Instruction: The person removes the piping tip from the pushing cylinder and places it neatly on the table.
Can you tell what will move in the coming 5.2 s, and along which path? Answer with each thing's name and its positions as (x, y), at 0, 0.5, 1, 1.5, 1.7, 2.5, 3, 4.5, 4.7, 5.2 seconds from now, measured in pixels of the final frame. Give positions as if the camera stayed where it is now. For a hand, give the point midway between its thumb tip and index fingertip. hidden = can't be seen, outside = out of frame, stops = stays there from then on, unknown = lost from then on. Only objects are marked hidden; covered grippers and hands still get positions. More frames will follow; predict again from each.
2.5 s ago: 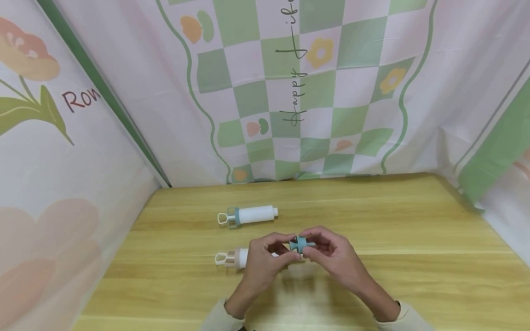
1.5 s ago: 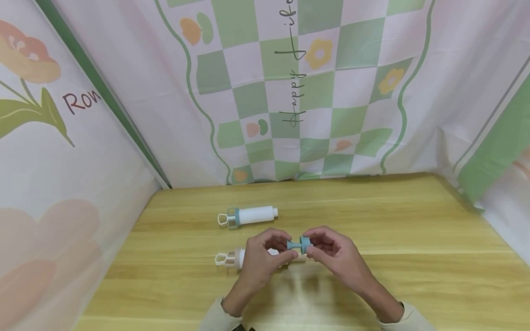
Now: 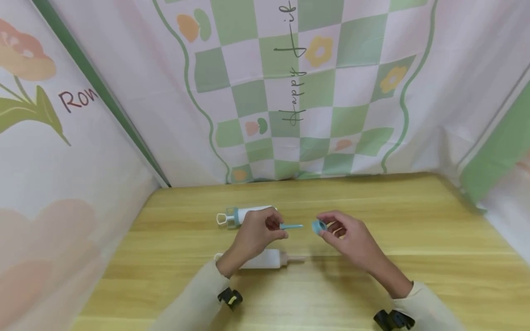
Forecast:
teal piping tip: (291, 226) (292, 212) (296, 206) (300, 210) (303, 211) (305, 216) stops
teal screw ring: (319, 226) (322, 217) (321, 210) (321, 211) (320, 212) (322, 214) stops
left hand: (296, 231) (298, 216) (302, 209) (306, 212) (307, 212) (308, 219) (308, 220) (309, 217) (308, 214) (305, 212)
right hand: (328, 225) (331, 217) (330, 210) (330, 211) (328, 211) (331, 215) (330, 217) (339, 215) (340, 212) (341, 211)

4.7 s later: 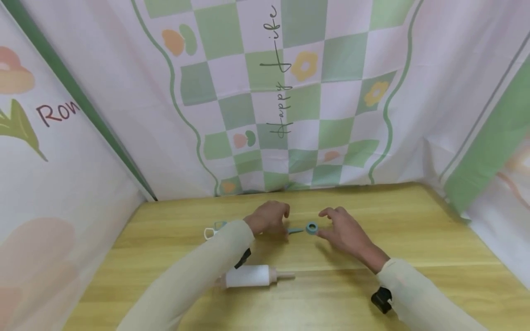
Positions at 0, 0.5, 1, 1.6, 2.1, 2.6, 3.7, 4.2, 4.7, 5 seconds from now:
left hand: (298, 225) (294, 223) (285, 235) (261, 246) (243, 254) (235, 261) (235, 270) (238, 274) stops
right hand: (328, 223) (330, 222) (326, 231) (319, 240) (314, 244) (304, 248) (288, 266) (283, 269) stops

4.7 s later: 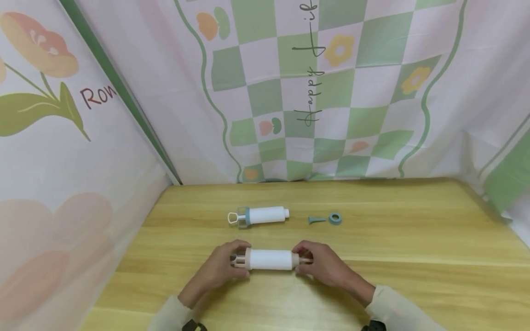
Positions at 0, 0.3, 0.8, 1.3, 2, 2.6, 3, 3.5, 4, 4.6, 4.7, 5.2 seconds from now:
white and pink piping cylinder: (267, 259) (268, 260) (268, 258) (271, 253) (285, 250) (288, 247) (286, 245) (287, 247) (286, 247) (283, 246) stops
pale pink screw ring: (296, 260) (296, 260) (297, 259) (301, 253) (318, 249) (321, 246) (320, 245) (320, 246) (320, 246) (317, 246) (317, 246) (315, 241)
pale pink piping tip: (306, 260) (306, 260) (307, 259) (314, 252) (333, 248) (335, 246) (334, 242) (334, 245) (334, 246) (331, 245) (332, 245) (330, 241)
left hand: (262, 260) (262, 260) (262, 258) (264, 253) (276, 249) (279, 247) (279, 246) (279, 247) (279, 247) (278, 247) stops
right hand: (304, 261) (304, 261) (305, 258) (309, 251) (327, 247) (330, 244) (329, 240) (328, 243) (329, 245) (326, 246) (326, 246) (327, 237)

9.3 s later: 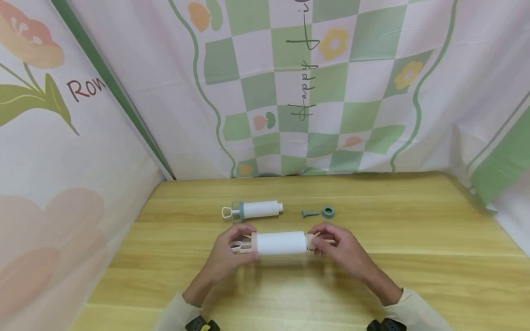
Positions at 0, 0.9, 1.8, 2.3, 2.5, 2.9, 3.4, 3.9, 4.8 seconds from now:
white and pink piping cylinder: (277, 243) (274, 247) (272, 242) (272, 242) (272, 243) (274, 243) (269, 243) (269, 246) (260, 245)
left hand: (268, 243) (268, 245) (266, 244) (266, 244) (266, 244) (266, 244) (262, 243) (259, 245) (253, 242)

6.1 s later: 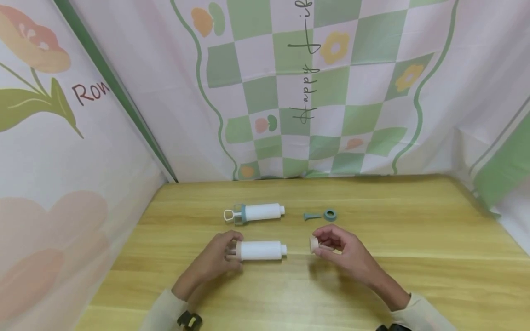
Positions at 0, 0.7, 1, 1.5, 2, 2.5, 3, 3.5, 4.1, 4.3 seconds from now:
pale pink screw ring: (314, 245) (315, 245) (315, 245) (313, 246) (309, 248) (309, 246) (307, 246) (304, 243) stops
pale pink piping tip: (329, 249) (330, 250) (331, 251) (330, 251) (329, 254) (328, 252) (326, 253) (318, 247) (314, 243) (315, 243)
left hand: (255, 253) (255, 246) (257, 241) (275, 237) (298, 246) (316, 247) (317, 248) (314, 244) stops

